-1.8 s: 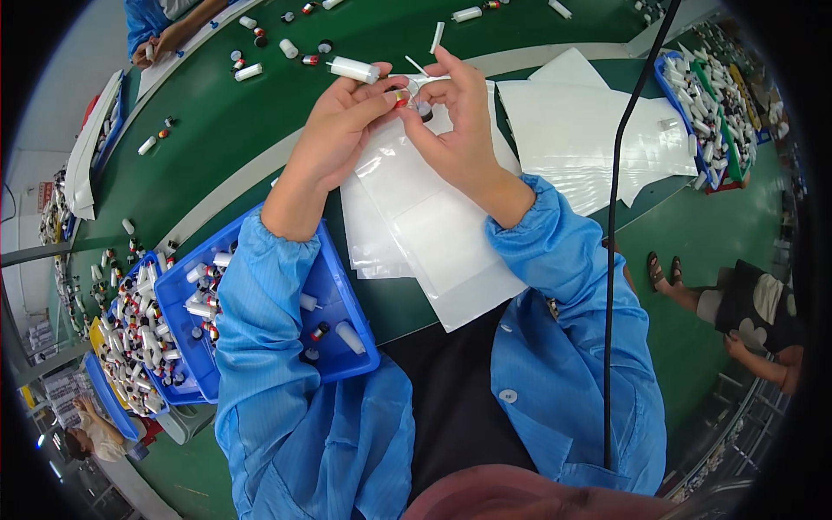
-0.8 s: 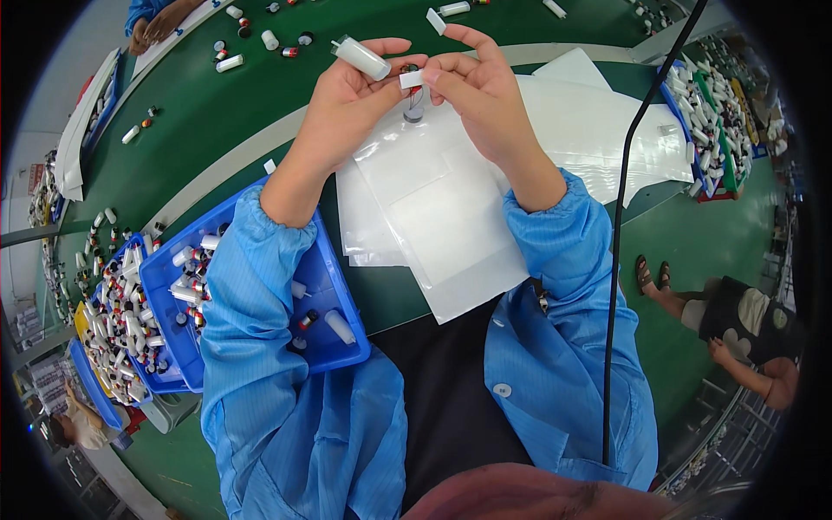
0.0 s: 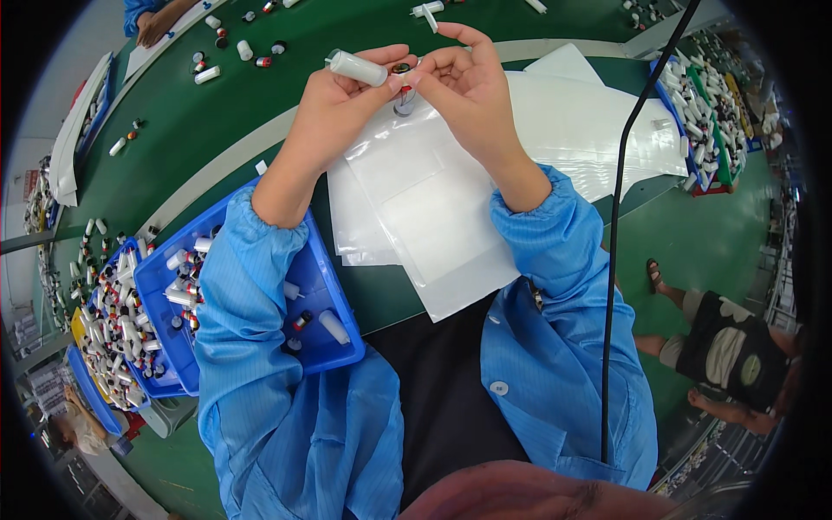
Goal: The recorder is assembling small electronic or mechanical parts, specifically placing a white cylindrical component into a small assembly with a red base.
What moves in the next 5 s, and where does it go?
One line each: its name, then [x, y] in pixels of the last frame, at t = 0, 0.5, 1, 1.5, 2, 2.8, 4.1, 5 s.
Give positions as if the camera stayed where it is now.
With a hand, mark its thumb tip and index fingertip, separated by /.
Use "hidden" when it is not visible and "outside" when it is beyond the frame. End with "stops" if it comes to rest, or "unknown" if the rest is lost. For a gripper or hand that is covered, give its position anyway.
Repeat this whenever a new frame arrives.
white cylinder with wired red coil: [358, 68] [321, 59] [124, 181] [124, 181] [124, 181] [124, 181] hidden hidden
white cylinder with wired red coil: [207, 75] [207, 75] [207, 75] [160, 66] [346, 49] [340, 49] [388, 73] [113, 207]
small white tape strip: [430, 19] [430, 22] [403, 39] [398, 40] [410, 29] [418, 41] hidden hidden
left hand: [402, 80]/[401, 53] [303, 53]/[301, 21] [195, 99]/[190, 75] [168, 66]/[179, 74] [347, 49]/[379, 55] [378, 68]/[381, 45] [416, 86]/[419, 64] [154, 138]/[141, 130]
right hand: [415, 79]/[436, 28] [423, 75]/[434, 32] [404, 92]/[412, 53] [397, 101]/[403, 57] [385, 108]/[414, 44] [421, 72]/[430, 47] [432, 74]/[443, 37] [415, 77]/[404, 70]

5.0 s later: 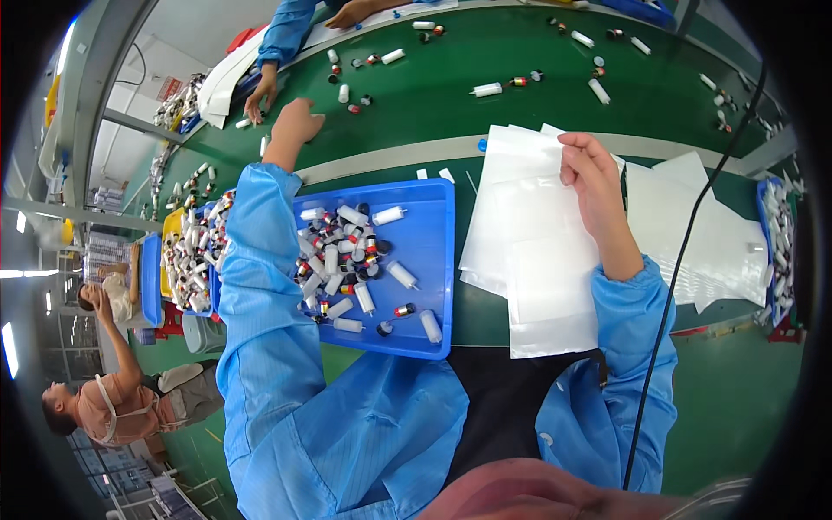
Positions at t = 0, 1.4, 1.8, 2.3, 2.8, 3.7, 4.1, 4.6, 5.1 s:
white cylinder with wired red coil: hidden [560, 181] [559, 182] [529, 104] [525, 131] [520, 106] [534, 116] [534, 143] [531, 152]
small white tape strip: hidden hidden hidden hidden hidden [565, 139] [548, 151] [557, 153] hidden
small white tape strip: hidden hidden hidden hidden hidden [592, 108] [570, 105] [575, 106] [581, 94]
left hand: [324, 109]/[314, 98] [572, 201]/[552, 216] [574, 202]/[551, 219] [557, 122]/[558, 151] [514, 102]/[542, 112] [542, 139]/[548, 120] [541, 149]/[553, 131] [551, 156]/[561, 140] [572, 175]/[591, 148]
right hand: [568, 149]/[561, 141] [578, 239]/[573, 219] [588, 236]/[589, 222] [615, 160]/[620, 154] [537, 167]/[575, 115] [573, 149]/[597, 115] [559, 156]/[576, 115] [563, 156]/[580, 114] [585, 160]/[592, 106]

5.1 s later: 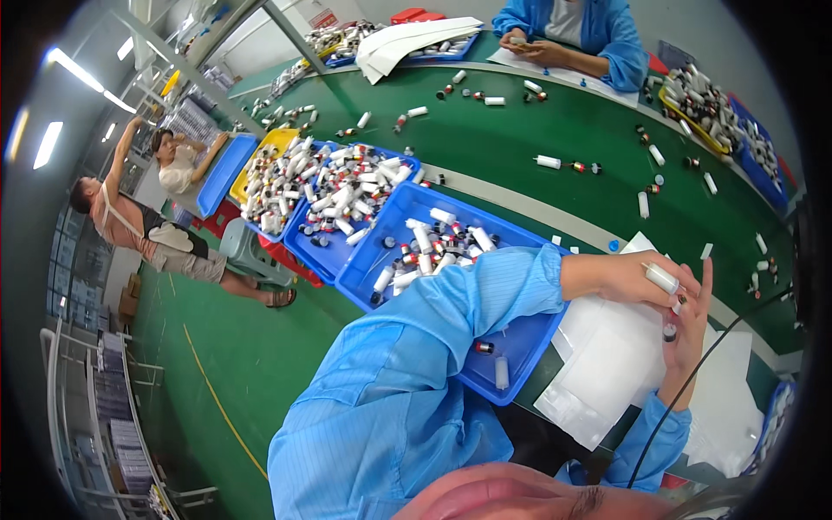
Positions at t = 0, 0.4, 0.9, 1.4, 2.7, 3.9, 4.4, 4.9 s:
white cylinder with wired red coil: [660, 278] [636, 210] [590, 189] [517, 163] stops
white cylinder with wired red coil: [547, 162] [547, 162] [547, 162] [547, 162] [617, 203] [676, 242] [664, 225] [653, 219]
small white tape strip: [707, 251] [710, 261] [694, 260] [693, 259] [696, 260] [726, 267] [709, 274] [693, 282]
left hand: [675, 311]/[696, 298] [617, 192]/[624, 178] [585, 216]/[617, 200] [579, 498]/outside [622, 144]/[632, 172] [676, 254]/[683, 267] [674, 262]/[686, 262] [673, 269]/[686, 255]
right hand: [687, 304]/[707, 262] [692, 289]/[707, 269] [677, 285]/[694, 268] [677, 282]/[695, 265] [663, 289]/[693, 270] [677, 288]/[717, 275] [674, 295]/[708, 279] [694, 295]/[700, 287]

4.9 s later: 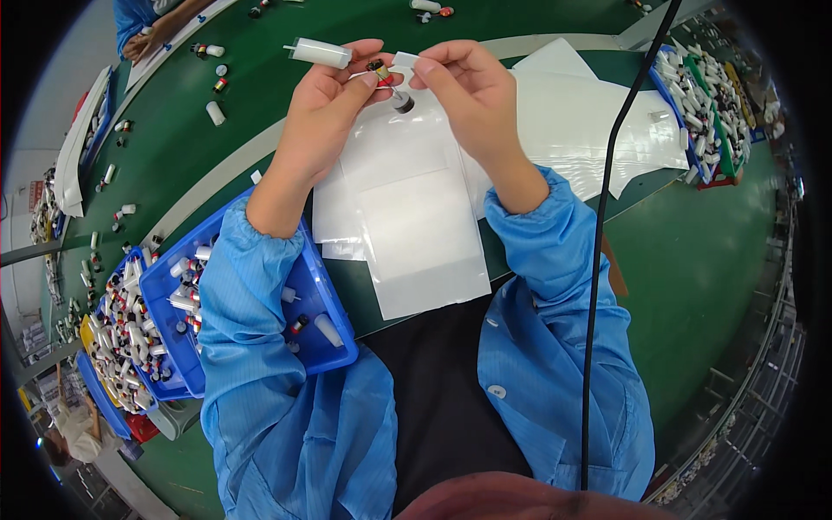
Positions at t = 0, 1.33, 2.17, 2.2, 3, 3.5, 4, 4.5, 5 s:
white cylinder with wired red coil: [321, 53] [326, 94] hidden hidden hidden hidden hidden hidden hidden
white cylinder with wired red coil: [216, 113] [216, 113] [185, 139] [184, 142] [389, 122] [360, 87] [312, 62] [328, 72] [308, 46]
small white tape strip: [406, 60] [378, 77] hidden hidden hidden hidden hidden hidden hidden
small white tape strip: hidden hidden hidden hidden hidden [443, 129] [381, 43] [380, 60] [401, 43]
left hand: [370, 73]/[377, 45] [378, 81]/[388, 58] [173, 137]/[159, 134] [176, 136]/[163, 133] [372, 93]/[397, 134] [334, 67]/[362, 105] [316, 62]/[361, 61] [360, 84]/[381, 80] [361, 75]/[367, 53]
right hand: [422, 70]/[423, 55] [405, 75]/[392, 52] [443, 138]/[434, 119] [443, 158]/[433, 138] [449, 174]/[450, 160] [421, 136]/[438, 84] [377, 109]/[385, 61] [392, 112]/[390, 78] [383, 111]/[398, 64]

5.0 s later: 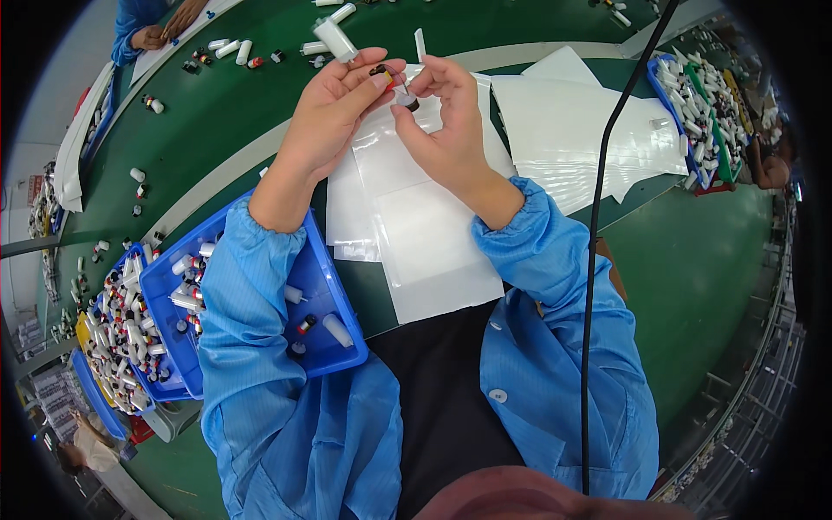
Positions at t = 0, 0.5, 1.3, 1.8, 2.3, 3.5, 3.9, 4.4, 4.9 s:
white cylinder with wired red coil: [335, 40] [337, 59] [366, 96] [364, 104] [361, 118] hidden hidden hidden hidden
white cylinder with wired red coil: [315, 48] [315, 48] [315, 48] [315, 48] [315, 48] [315, 48] [315, 48] [315, 48] [228, 122]
bunch of white cylinder assemblies: [234, 51] [234, 51] [234, 51] [234, 51] [234, 51] [178, 84] [167, 98] [167, 191] [237, 288]
small white tape strip: [420, 44] [410, 64] [399, 98] [400, 95] [401, 84] hidden hidden hidden hidden
left hand: [378, 75]/[383, 54] [379, 76]/[391, 62] [394, 100]/[407, 62] [403, 96]/[406, 60] [396, 81]/[399, 48] [222, 76]/[183, 82] [195, 95]/[184, 89] [178, 208]/[187, 194] [230, 121]/[222, 117]
right hand: [399, 111]/[417, 65] [419, 86]/[426, 63] [418, 94]/[408, 89] [413, 94]/[410, 85] [412, 77]/[413, 49] [408, 226]/[398, 205] [407, 224]/[401, 211] [410, 227]/[404, 216] [408, 228]/[399, 218]

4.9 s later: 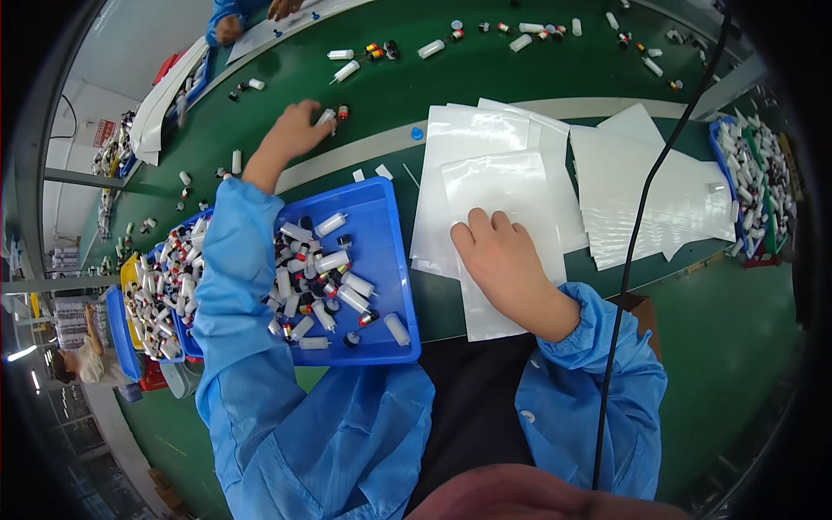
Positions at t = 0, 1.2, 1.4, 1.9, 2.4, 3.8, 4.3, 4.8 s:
white cylinder with wired red coil: [325, 118] [459, 85] [454, 96] [451, 89] [434, 87] [449, 107] [451, 124] [455, 131]
small white tape strip: hidden [503, 106] [507, 101] [507, 96] [510, 95] [495, 127] [491, 132] [503, 137]
small white tape strip: hidden [523, 76] [531, 75] [526, 76] [532, 78] [504, 85] [502, 89] [530, 61]
left hand: [333, 118]/[324, 113] [483, 124]/[490, 102] [479, 114]/[483, 93] [491, 125]/[491, 100] [478, 116]/[475, 86] [491, 131]/[498, 101] [493, 138]/[497, 108] [499, 133]/[516, 110]
right hand: [480, 252]/[474, 241] [484, 143]/[516, 92] [485, 140]/[523, 91] [495, 140]/[516, 94] [499, 138]/[527, 88] [511, 123]/[517, 88] [500, 131]/[513, 96] [511, 131]/[536, 72]

